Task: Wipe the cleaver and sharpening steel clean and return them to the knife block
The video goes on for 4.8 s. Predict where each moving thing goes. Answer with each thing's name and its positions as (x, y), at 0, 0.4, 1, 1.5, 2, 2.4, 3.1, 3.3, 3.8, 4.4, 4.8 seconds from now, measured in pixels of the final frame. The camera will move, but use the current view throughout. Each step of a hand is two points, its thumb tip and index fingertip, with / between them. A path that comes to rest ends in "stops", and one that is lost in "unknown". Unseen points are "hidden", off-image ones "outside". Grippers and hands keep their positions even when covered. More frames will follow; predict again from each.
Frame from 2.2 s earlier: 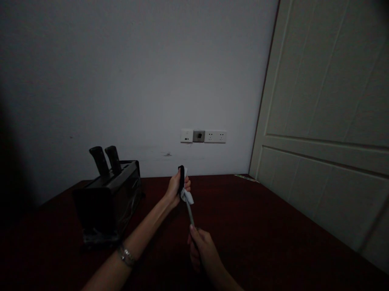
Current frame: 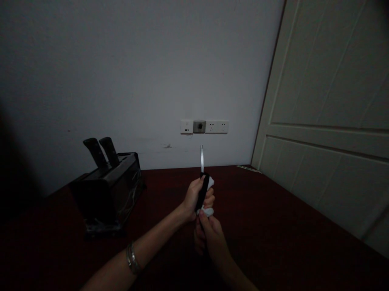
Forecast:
sharpening steel with black handle: (202, 194) (203, 194) (202, 194) (201, 197) (200, 199) (198, 197) (185, 202) (191, 196) (197, 191) (199, 188) (194, 192)
white and black cloth: (205, 192) (205, 192) (204, 188) (202, 183) (198, 169) (193, 157) (159, 166) (160, 176) (164, 177) (171, 175) (169, 161)
left hand: (207, 175)/(205, 189) (207, 174)/(206, 186) (206, 170)/(205, 182) (204, 164)/(202, 177) (198, 154)/(198, 164) (192, 146)/(193, 152) (155, 158)/(154, 163) (158, 168)/(155, 171) (160, 167)/(160, 171) (160, 164)/(166, 165) (175, 161)/(170, 153)
right hand: (201, 211)/(199, 225) (201, 209)/(199, 222) (202, 206)/(199, 219) (202, 206)/(198, 218) (201, 206)/(197, 222) (199, 206)/(196, 222) (186, 218)/(189, 233) (192, 215)/(193, 230) (201, 208)/(196, 214) (202, 206)/(202, 214) (199, 208)/(201, 215)

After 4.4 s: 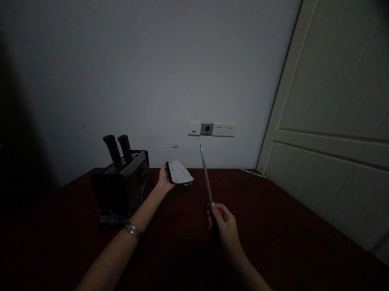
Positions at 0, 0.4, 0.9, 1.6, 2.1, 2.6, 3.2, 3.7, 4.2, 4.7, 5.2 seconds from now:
sharpening steel with black handle: (208, 188) (203, 190) (207, 192) (205, 195) (203, 194) (201, 196) (201, 196) (206, 197) (205, 194) (203, 198) (202, 197)
white and black cloth: (179, 173) (182, 160) (188, 164) (204, 189) (203, 190) (200, 188) (199, 188) (199, 172) (191, 154) (183, 148) (189, 160)
left hand: (170, 162)/(175, 163) (187, 160)/(184, 152) (183, 153)/(186, 149) (196, 205)/(212, 193) (196, 207)/(208, 203) (205, 206)/(210, 204) (203, 205)/(206, 207) (200, 185)/(205, 187) (192, 162)/(198, 164) (182, 142)/(185, 141) unknown
right hand: (211, 204)/(210, 212) (209, 205)/(210, 213) (211, 205)/(210, 212) (209, 207)/(209, 214) (208, 208)/(208, 215) (206, 208)/(206, 216) (206, 209)/(207, 218) (209, 206)/(209, 219) (211, 205)/(209, 219) (207, 211)/(206, 223) (207, 212)/(206, 222)

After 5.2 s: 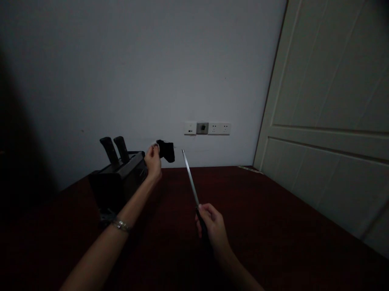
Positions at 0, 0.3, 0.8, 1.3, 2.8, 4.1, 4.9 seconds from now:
sharpening steel with black handle: (195, 192) (193, 195) (190, 198) (189, 198) (195, 195) (200, 194) (198, 191)
white and black cloth: (182, 159) (186, 170) (191, 168) (189, 160) (197, 190) (193, 168) hidden

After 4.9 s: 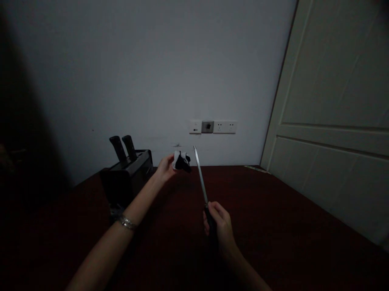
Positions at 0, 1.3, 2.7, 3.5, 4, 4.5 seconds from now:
sharpening steel with black handle: (204, 189) (201, 173) (198, 169) stops
white and black cloth: hidden (178, 174) (198, 178) (197, 179) (195, 179) (190, 176)
right hand: (208, 203)/(208, 213) (201, 187)/(202, 187) (199, 187)/(203, 183) stops

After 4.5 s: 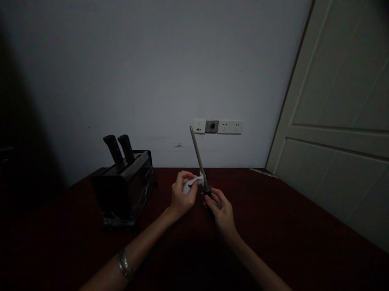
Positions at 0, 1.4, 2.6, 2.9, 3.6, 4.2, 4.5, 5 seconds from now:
white and black cloth: (194, 184) (201, 187) (205, 187) (202, 189) (190, 180) (204, 187) (204, 190) (197, 195)
left hand: (196, 182)/(193, 178) (201, 191)/(200, 188) (203, 193)/(204, 190) (201, 189)/(198, 188) (186, 171)/(181, 171) (202, 195)/(205, 190) (202, 194)/(204, 189) (199, 188)/(197, 188)
right hand: (206, 196)/(208, 191) (210, 198)/(211, 199) (211, 197)/(209, 202) (212, 197)/(209, 203) (208, 199)/(207, 201) (207, 197)/(207, 199) (208, 198)/(206, 199) (212, 197)/(211, 204)

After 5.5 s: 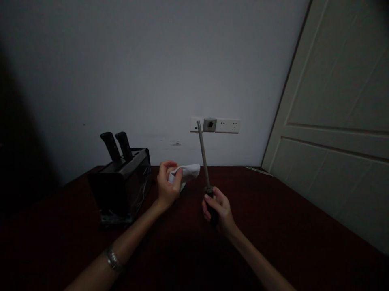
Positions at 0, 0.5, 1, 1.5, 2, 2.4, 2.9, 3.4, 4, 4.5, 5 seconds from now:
white and black cloth: (185, 175) (201, 185) (195, 187) (203, 184) (196, 188) (190, 177) (201, 186) (191, 181) (199, 185) stops
left hand: (182, 171)/(176, 167) (200, 187)/(198, 187) (192, 177)/(187, 177) (202, 190)/(200, 187) (197, 180)/(193, 179) (187, 174)/(182, 172) (197, 183)/(195, 181) (189, 175)/(186, 172) (198, 185)/(195, 182) (198, 190)/(195, 189) (197, 187)/(193, 184)
right hand: (205, 195)/(208, 197) (206, 195)/(206, 198) (213, 193)/(207, 195) (205, 196)/(207, 196) (206, 196)/(206, 197) (207, 191)/(204, 197) (210, 193)/(209, 201) stops

